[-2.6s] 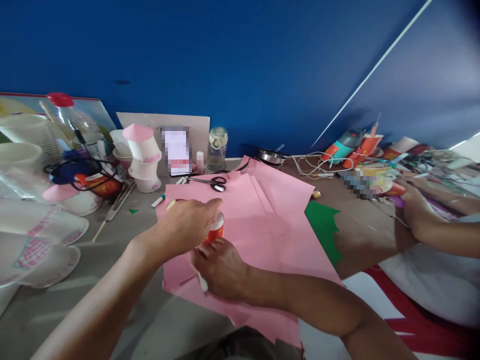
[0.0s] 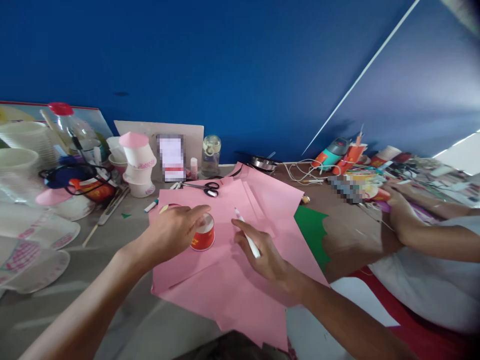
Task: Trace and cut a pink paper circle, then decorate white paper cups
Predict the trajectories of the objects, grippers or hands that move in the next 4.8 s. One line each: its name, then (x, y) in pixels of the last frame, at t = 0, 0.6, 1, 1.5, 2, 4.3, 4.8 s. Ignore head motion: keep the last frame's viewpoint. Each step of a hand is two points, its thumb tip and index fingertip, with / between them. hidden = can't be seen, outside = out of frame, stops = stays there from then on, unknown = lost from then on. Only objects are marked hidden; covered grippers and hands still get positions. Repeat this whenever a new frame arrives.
red paper cup: (203, 233) (216, 206) (217, 206) (216, 203) (217, 202) (98, 238) (98, 238)
white marker pen: (248, 236) (235, 193) (235, 195) (231, 193) (234, 194) (112, 219) (182, 216)
left hand: (197, 217)/(207, 209) (179, 252)/(184, 235) (181, 242)/(187, 243) (183, 246)/(187, 247) (184, 248)/(190, 247) (178, 259)/(191, 257) (176, 236)/(176, 225)
right hand: (236, 237)/(230, 221) (214, 207)/(224, 185) (216, 206)/(225, 185) (214, 203)/(222, 184) (214, 207)/(226, 183) (101, 234)/(92, 214) (179, 230)/(170, 201)

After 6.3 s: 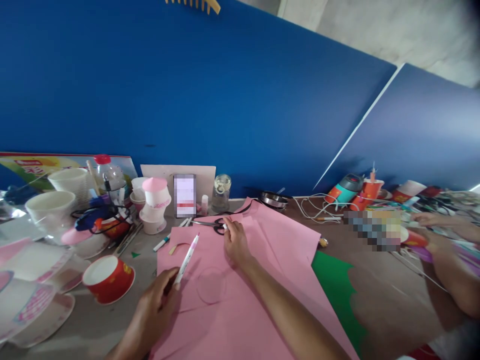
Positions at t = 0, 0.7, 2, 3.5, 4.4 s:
white marker pen: (187, 260) (195, 266) (197, 266) (191, 267) (155, 236)
small white marker cap: (225, 227) (218, 234) (216, 241) (205, 256) hidden
left hand: (178, 283)/(181, 272) (182, 287)/(187, 277) (183, 288)/(188, 278) (173, 282)/(181, 271) (179, 285)/(186, 283)
right hand: (225, 230)/(219, 221) (219, 232)/(218, 228) (220, 240)/(214, 239) (208, 255)/(202, 257) (194, 253)/(194, 237)

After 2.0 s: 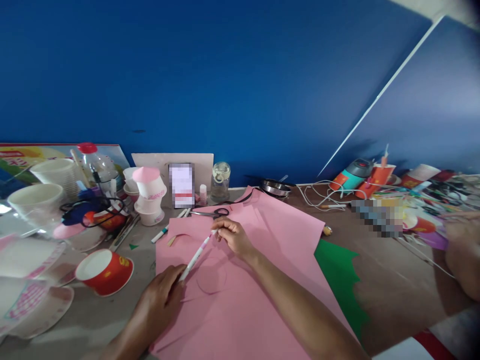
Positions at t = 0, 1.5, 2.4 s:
white marker pen: (196, 257) (189, 259) (151, 228)
small white marker cap: (215, 232) (204, 247) hidden
left hand: (182, 280)/(187, 269) (170, 274)/(179, 263) (177, 276)/(185, 274)
right hand: (218, 231)/(212, 230) (207, 246)/(200, 249) (193, 245)/(192, 228)

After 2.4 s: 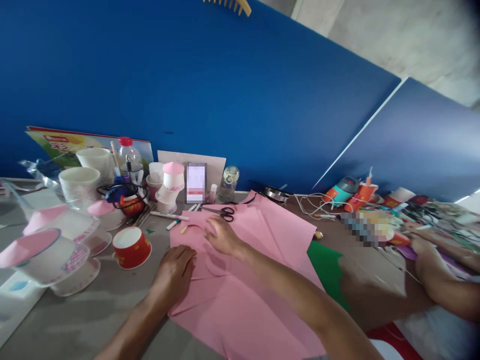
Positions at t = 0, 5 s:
black-handled scissors: (221, 212) (226, 226)
right hand: (204, 233)/(204, 219) (216, 236)/(220, 225)

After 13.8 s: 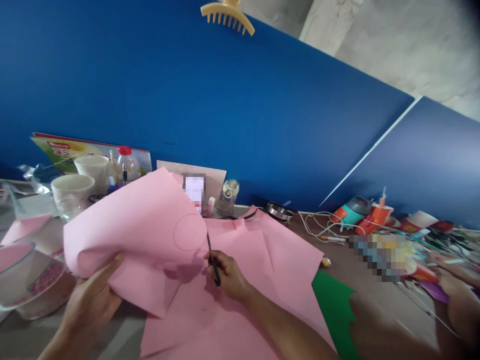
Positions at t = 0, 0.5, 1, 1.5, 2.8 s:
black-handled scissors: (212, 260) (237, 234) (247, 230) (244, 229) (251, 222)
pink paper sheet with traced circle: (139, 235) (163, 251) (187, 266) (199, 300) (202, 254)
right hand: (205, 270)/(204, 259) (240, 237)/(227, 230) (242, 233)/(228, 229) (253, 226)/(228, 234) (243, 227)/(246, 223)

